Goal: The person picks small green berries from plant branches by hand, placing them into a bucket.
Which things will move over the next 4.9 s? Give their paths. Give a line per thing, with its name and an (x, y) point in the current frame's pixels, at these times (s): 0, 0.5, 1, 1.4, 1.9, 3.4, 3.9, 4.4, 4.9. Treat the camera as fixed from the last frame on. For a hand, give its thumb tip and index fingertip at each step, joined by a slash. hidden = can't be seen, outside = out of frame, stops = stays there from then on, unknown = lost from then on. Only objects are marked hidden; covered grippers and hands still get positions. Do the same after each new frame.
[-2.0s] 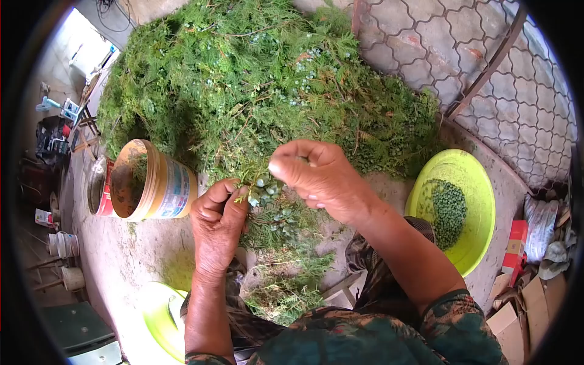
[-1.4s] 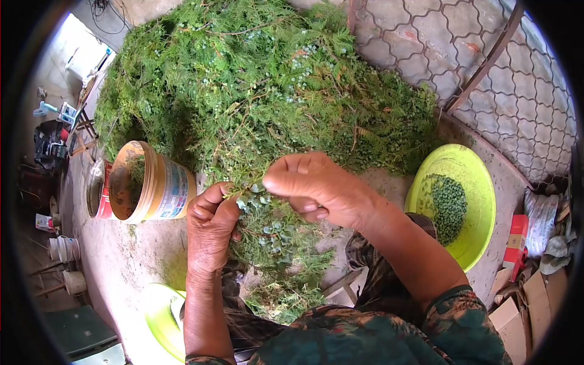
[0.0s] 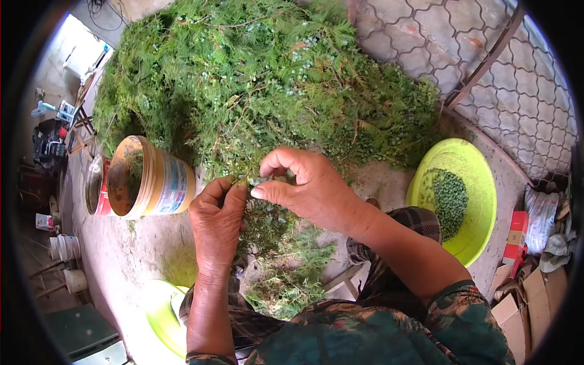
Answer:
green cypress sprig: (263, 217) (269, 218) (268, 221) (261, 216) (262, 223) (252, 229) (253, 232) (254, 238) (216, 243)
handful of small green berries: hidden (317, 156) (311, 165) (306, 172) (272, 182) hidden hidden hidden (317, 162)
left hand: (243, 184)/(245, 187) (241, 185)/(243, 188) (245, 187)/(247, 184) (239, 186)/(240, 181) (243, 191)/(244, 192) (232, 192)/(234, 194) (237, 196)/(240, 193) (231, 194)/(237, 186) (194, 194)/(199, 184)
right hand: (258, 187)/(266, 177) (314, 135)/(303, 146) (262, 187)/(267, 189) (296, 138)/(288, 169) (265, 198)/(261, 195) (297, 154)/(288, 150) (248, 217)/(245, 193) (248, 205)/(248, 192) (318, 145)/(312, 145)

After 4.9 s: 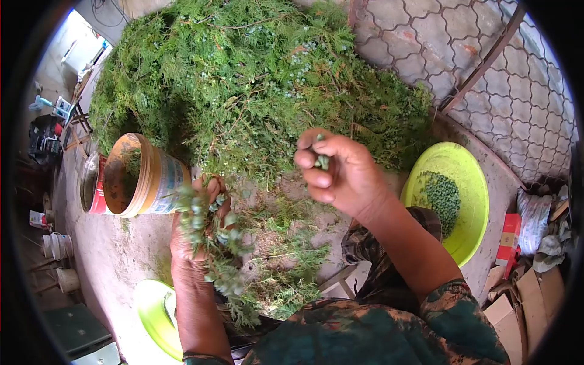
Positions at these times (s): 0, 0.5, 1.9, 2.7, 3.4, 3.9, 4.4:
green cypress sprig: (217, 239) (255, 228) (249, 219) (239, 204) (249, 204) (244, 211) (250, 215)
handful of small green berries: (321, 159) hidden hidden (466, 155) hidden hidden hidden
left hand: (196, 190)/(201, 180) (224, 186)/(227, 179) (239, 187)/(237, 179) (208, 176)/(207, 168) (251, 203)/(232, 168) (256, 207)/(251, 203) (260, 208)/(256, 203)
right hand: (322, 142)/(317, 142) (253, 191)/(254, 205) (249, 201)/(248, 184) (473, 130)/(465, 121) (275, 198)/(272, 172) (265, 209)/(267, 184) (257, 200)/(260, 189)

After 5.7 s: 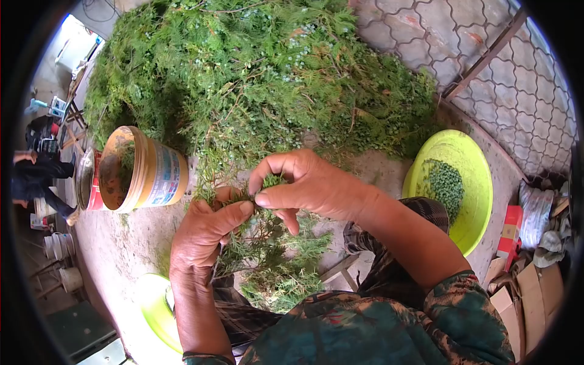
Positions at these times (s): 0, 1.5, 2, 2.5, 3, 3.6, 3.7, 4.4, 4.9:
green cypress sprig: (251, 224) (231, 217) (253, 210) (253, 221) (236, 230) (253, 221) (255, 213) (225, 195) (202, 189)
handful of small green berries: hidden hidden hidden hidden (303, 187) (317, 177) (320, 176) (335, 165) (331, 169)
left hand: (251, 207)/(245, 201) (212, 190)/(208, 179) (250, 191)/(249, 189) (253, 195)/(250, 184) (196, 175)/(202, 173) (218, 175)/(225, 172) (246, 193)/(239, 166) (240, 203)/(234, 202) (217, 189)/(213, 191)
right hand: (263, 199)/(260, 197) (464, 189)/(468, 174) (253, 215)/(271, 182) (268, 202)/(266, 190) (295, 160)/(290, 178) (265, 198)/(266, 198) (270, 186)/(271, 190) (339, 127)/(330, 142) (319, 145)/(316, 154)

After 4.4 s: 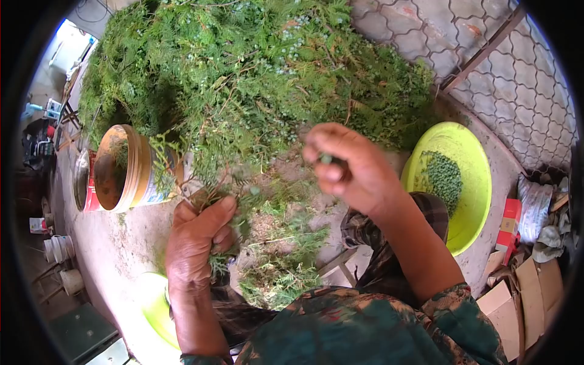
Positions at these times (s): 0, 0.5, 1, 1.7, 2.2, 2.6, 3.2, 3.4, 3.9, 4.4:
green cypress sprig: (214, 193) (191, 188) (229, 200) (241, 194) (243, 187) (246, 191) (229, 185) (231, 185) (234, 182) (229, 185)
handful of small green berries: (328, 160) (324, 164) (287, 213) (315, 155) hidden hidden hidden hidden (290, 179) hidden
left hand: (230, 201)/(225, 201) (206, 188)/(203, 190) (239, 211)/(239, 210) (236, 181)/(234, 196) (289, 196)/(285, 185) (286, 192)/(284, 189) (253, 178)/(257, 184) (257, 182)/(262, 190) (246, 176)/(257, 183) (244, 180)/(249, 191)
right hand: (332, 119)/(323, 135) (311, 139)/(309, 148) (263, 185)/(252, 194) (318, 133)/(308, 143) (288, 175)/(287, 171) (295, 165)/(282, 171) (282, 156)/(270, 170) (269, 168)/(268, 169) (296, 159)/(277, 165) (272, 170)/(262, 172)

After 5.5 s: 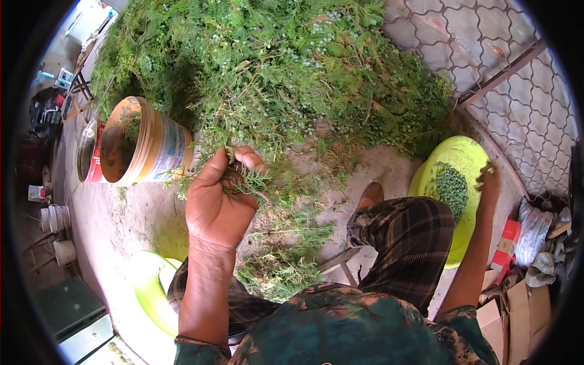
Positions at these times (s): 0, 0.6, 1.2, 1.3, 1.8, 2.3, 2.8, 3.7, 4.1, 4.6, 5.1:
green cypress sprig: (233, 181) (243, 197) (235, 148) (241, 144) (237, 156) (230, 160) (234, 161) (240, 165) (247, 161) (237, 183) (238, 193)
left hand: (216, 148)/(230, 149) (214, 152)/(223, 153) (278, 184)/(276, 160) (278, 183)/(277, 162) (269, 161)/(279, 165) (255, 152)/(267, 157) (254, 156)/(268, 164) (265, 160)/(277, 176) (274, 165)/(280, 177) (236, 155)/(235, 168) (217, 159)/(218, 172)
right hand: (483, 167)/(486, 164) (264, 225)/(273, 210) (301, 162)/(297, 201) (305, 162)/(295, 202) (302, 162)/(295, 199) (280, 187)/(281, 185) (300, 182)/(297, 200) (307, 174)/(304, 168) (300, 175)/(296, 177) (350, 129)/(339, 139) (262, 228)/(267, 204)

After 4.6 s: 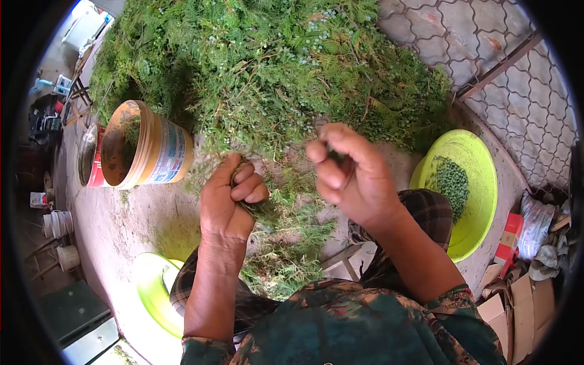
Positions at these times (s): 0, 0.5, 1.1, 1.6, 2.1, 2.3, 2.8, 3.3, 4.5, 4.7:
green cypress sprig: (235, 181) (236, 191) (232, 193) (236, 195) (227, 199) (234, 196) (221, 191) (219, 189) (227, 194) (191, 188)
left hand: (233, 153)/(233, 166) (215, 158)/(216, 171) (206, 154)/(204, 169) (210, 157)/(209, 172) (200, 160)/(195, 172) (205, 153)/(204, 169) (196, 154)/(192, 169) (195, 155)/(193, 168) (202, 153)/(199, 164) (178, 149)/(174, 161)
right hand: (343, 124)/(333, 134) (261, 224)/(265, 201) (281, 205)/(270, 197) (250, 212)/(249, 194) (267, 205)/(261, 197) (255, 207)/(251, 195) (270, 199)/(271, 201) (254, 207)/(257, 199) (253, 203)/(255, 206) (261, 216)/(259, 213)

